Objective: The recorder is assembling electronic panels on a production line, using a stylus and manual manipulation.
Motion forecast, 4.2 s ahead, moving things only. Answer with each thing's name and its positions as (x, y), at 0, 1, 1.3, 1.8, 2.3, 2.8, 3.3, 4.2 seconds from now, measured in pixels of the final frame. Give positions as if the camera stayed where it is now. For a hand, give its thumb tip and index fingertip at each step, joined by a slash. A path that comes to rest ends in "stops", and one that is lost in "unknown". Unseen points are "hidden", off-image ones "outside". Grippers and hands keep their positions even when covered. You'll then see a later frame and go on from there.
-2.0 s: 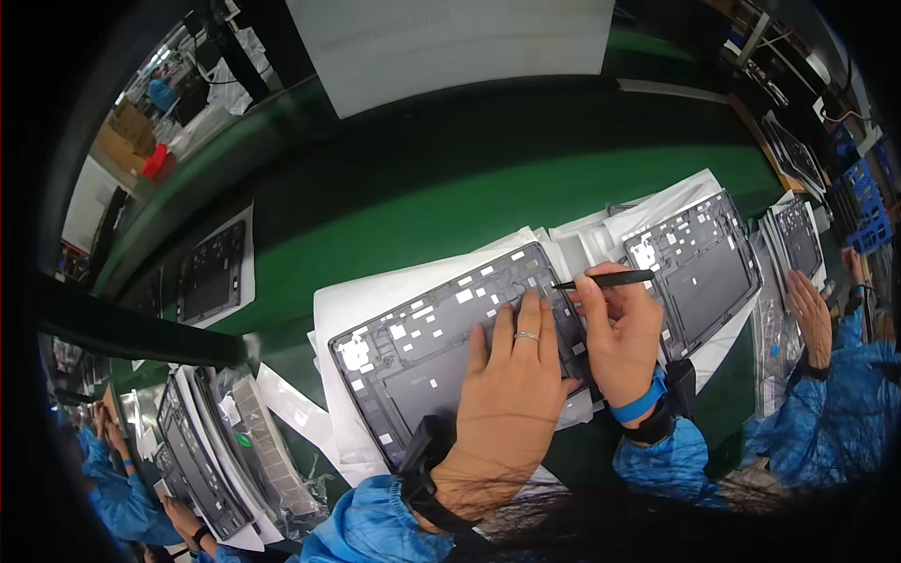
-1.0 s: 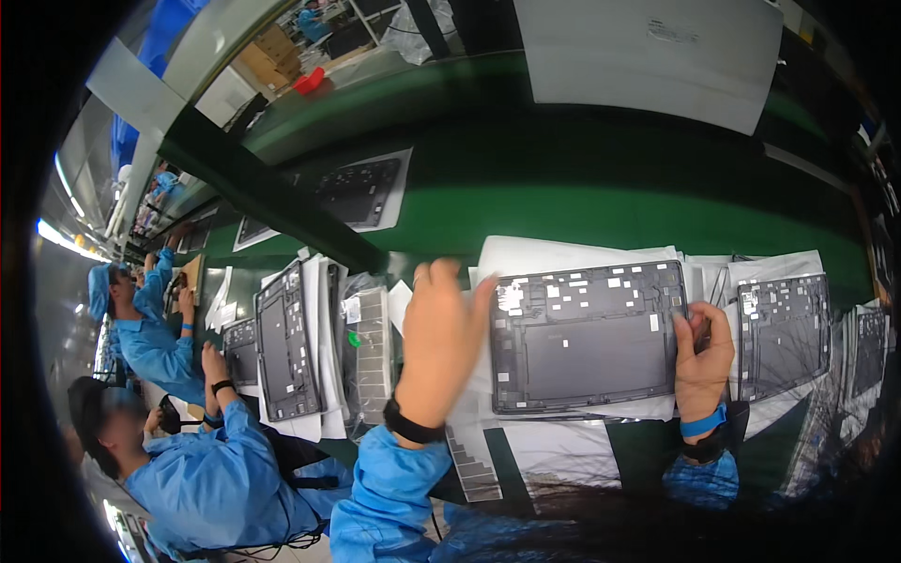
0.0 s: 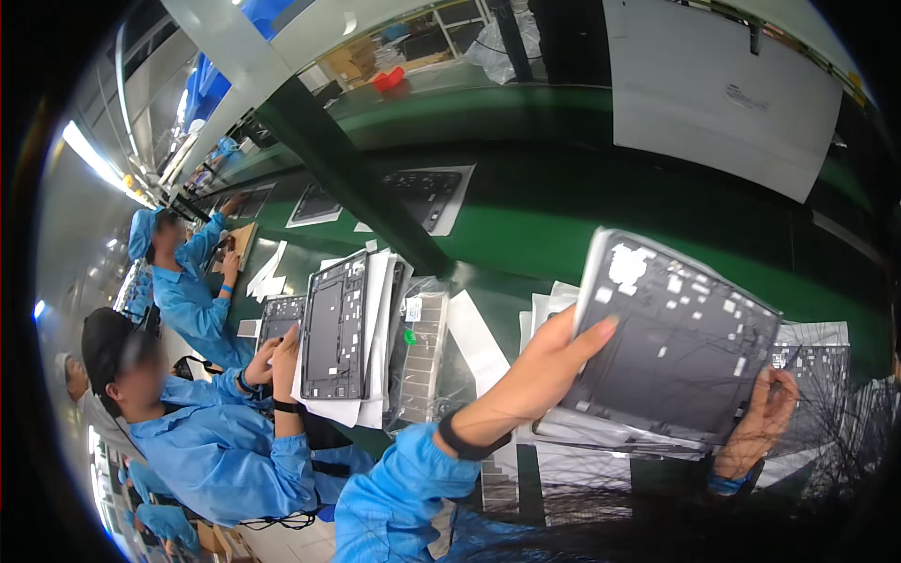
black tweezers: (700, 402) (574, 475) (606, 477) (599, 484) (667, 331) (647, 324) (648, 327) (510, 444)
tablet panel with white liner: (669, 342) (534, 207) stops
left hand: (612, 317)/(620, 305) (503, 471)/(511, 410) (553, 530)/(548, 469) (566, 526)/(559, 464) (596, 456)/(590, 384) (595, 426)/(591, 347) (608, 430)/(605, 342) (496, 498)/(499, 411)
right hand: (765, 379)/(778, 367) (557, 482)/(564, 472) (591, 480)/(601, 471) (580, 486)/(591, 479) (646, 325)/(652, 325) (628, 319)/(633, 320) (626, 320)/(633, 322) (497, 456)/(509, 454)

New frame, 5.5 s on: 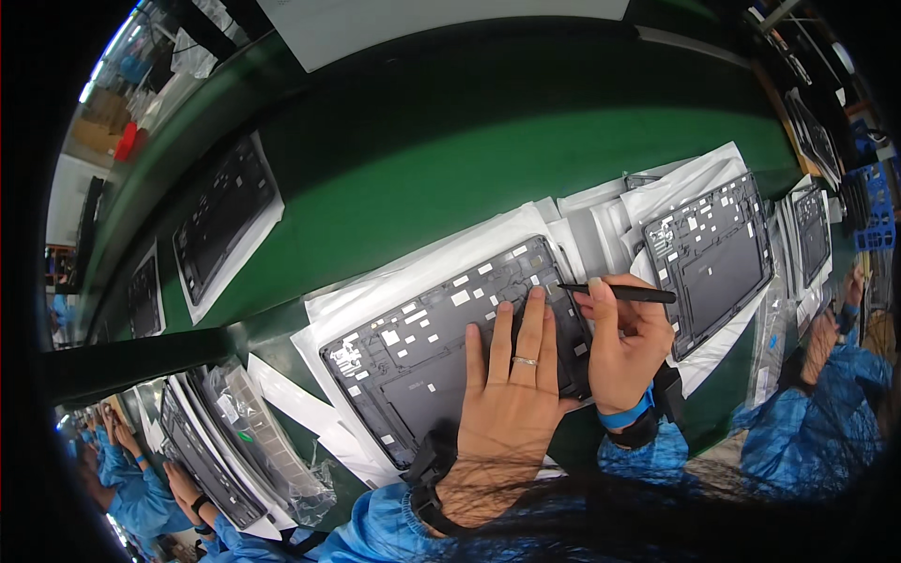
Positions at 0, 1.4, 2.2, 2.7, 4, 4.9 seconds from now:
black tweezers: (619, 291) (608, 257) (577, 425) (523, 469) (462, 290) (402, 475)
tablet panel with white liner: (450, 352) (457, 362) (355, 165) (255, 221) stops
left hand: (572, 410)/(545, 317) (349, 410)/(345, 404) (270, 194)/(276, 197) (476, 508)/(445, 452) (471, 417)/(404, 336) (418, 502)/(348, 440)
right hand: (598, 288)/(602, 279) (583, 292)/(594, 267) (555, 429)/(545, 414) (509, 480)/(513, 465) (431, 295)/(442, 287) (404, 492)/(403, 479)

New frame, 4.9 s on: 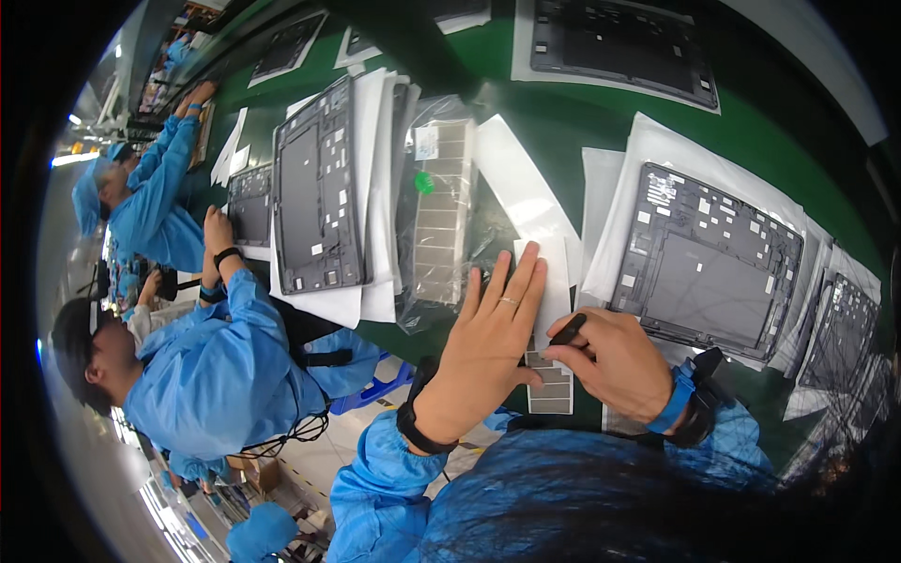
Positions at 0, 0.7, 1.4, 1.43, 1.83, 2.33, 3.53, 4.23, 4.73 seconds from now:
black tweezers: (566, 332) (550, 260) (817, 293) (822, 303) (800, 307) (804, 299) (807, 291) hidden hidden
tablet panel with white liner: (708, 262) (708, 262) (708, 262) (708, 262) (708, 262) (708, 262) (731, 270) (782, 261) (753, 255)
left hand: (531, 375)/(542, 262) (545, 370)/(551, 267) (636, 370)/(648, 251) (664, 365)/(681, 251) (735, 351)/(769, 279) (728, 347)/(764, 278) (729, 287)/(731, 245) (694, 222)/(690, 188) (650, 208)/(657, 202)
right hand: (555, 352)/(560, 338) (536, 299)/(547, 287) (801, 282)/(800, 277) (810, 290)/(809, 286) (792, 295)/(793, 295) (795, 291)/(798, 288) (788, 292)/(797, 279) (824, 293)/(830, 281) (807, 289)/(812, 276)

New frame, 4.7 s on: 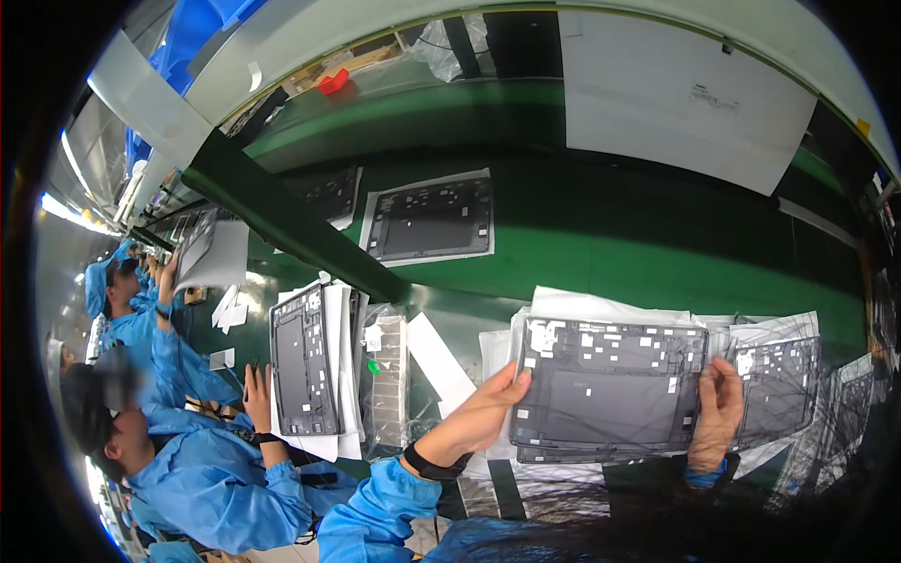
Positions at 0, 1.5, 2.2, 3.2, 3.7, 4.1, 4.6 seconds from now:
black tweezers: hidden (582, 496) (643, 404) (623, 353) (620, 350) (491, 444) (485, 434)
tablet panel with white liner: (610, 384) (489, 208) stops
left hand: (528, 369)/(545, 357) (546, 526)/(531, 469) (549, 485)/(540, 435) (584, 438)/(572, 372) (590, 425)/(577, 362) (475, 496)/(457, 420) (488, 489)/(467, 419)
right hand: (711, 375)/(719, 360) (569, 500)/(577, 491) (628, 402)/(634, 396) (603, 350)/(611, 348) (608, 347)/(615, 346) (483, 458)/(490, 445) (474, 458)/(486, 446)

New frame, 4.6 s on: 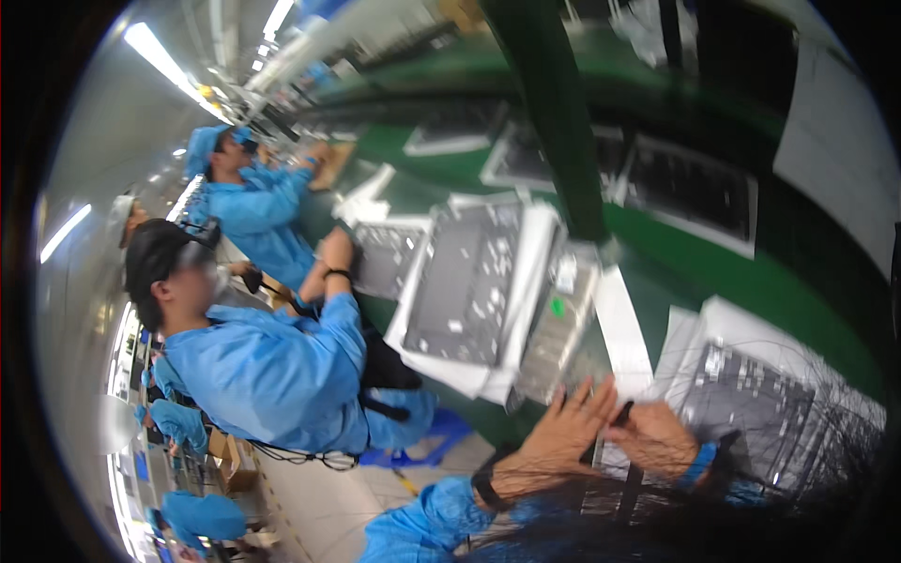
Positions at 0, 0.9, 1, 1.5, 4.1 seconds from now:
black tweezers: (621, 415) (814, 442) (809, 442) (806, 442) hidden
tablet panel with white liner: (746, 415) (746, 415) (746, 415) (746, 415) (736, 232)
left hand: (590, 474)/(611, 393) (749, 485)/(782, 421) (745, 488)/(778, 422) (745, 485)/(778, 421) (664, 206)/(665, 206)
right hand: (602, 437)/(615, 428) (809, 430)/(810, 431) (803, 432)/(806, 433) (798, 433)/(804, 433) (782, 365)/(777, 363)

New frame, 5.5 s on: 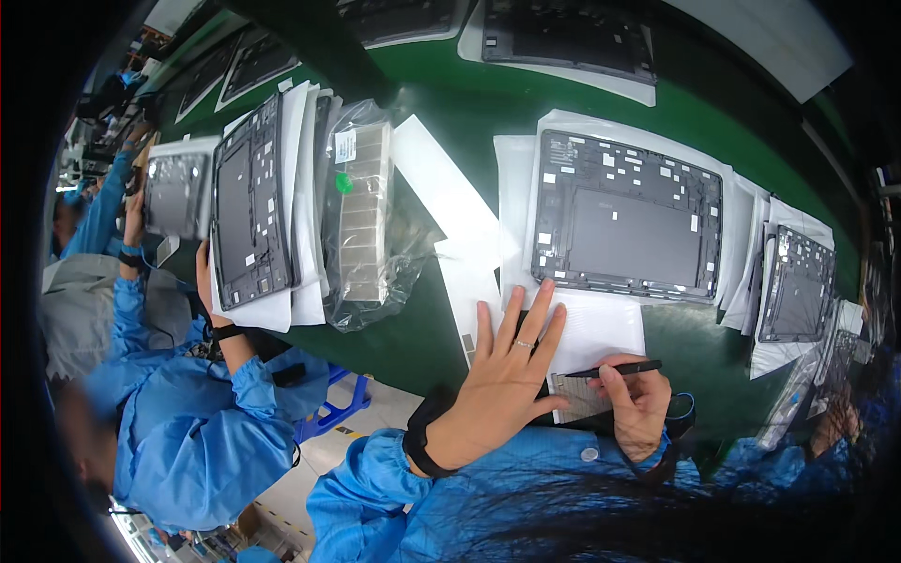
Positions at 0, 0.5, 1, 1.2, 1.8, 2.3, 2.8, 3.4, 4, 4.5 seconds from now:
black tweezers: (614, 370) (696, 194) (656, 163) (657, 164) (660, 170) (663, 171) (728, 157) (481, 300) (747, 236) (737, 248)
left hand: (559, 403)/(561, 308) (599, 320)/(596, 217) (594, 266)/(591, 180) (596, 269)/(594, 180) (594, 271)/(590, 181) (598, 272)/(605, 173) (573, 299)/(579, 164) (486, 383)/(459, 265) (551, 362)/(527, 230) (672, 318)/(694, 230)
right hand: (606, 371)/(606, 363) (686, 188)/(681, 188) (641, 153)/(640, 158) (642, 154)/(641, 159) (640, 158)/(641, 164) (642, 160)/(643, 164) (711, 156)/(701, 144) (470, 329)/(482, 314) (723, 229)/(722, 225) (725, 236)/(729, 237)

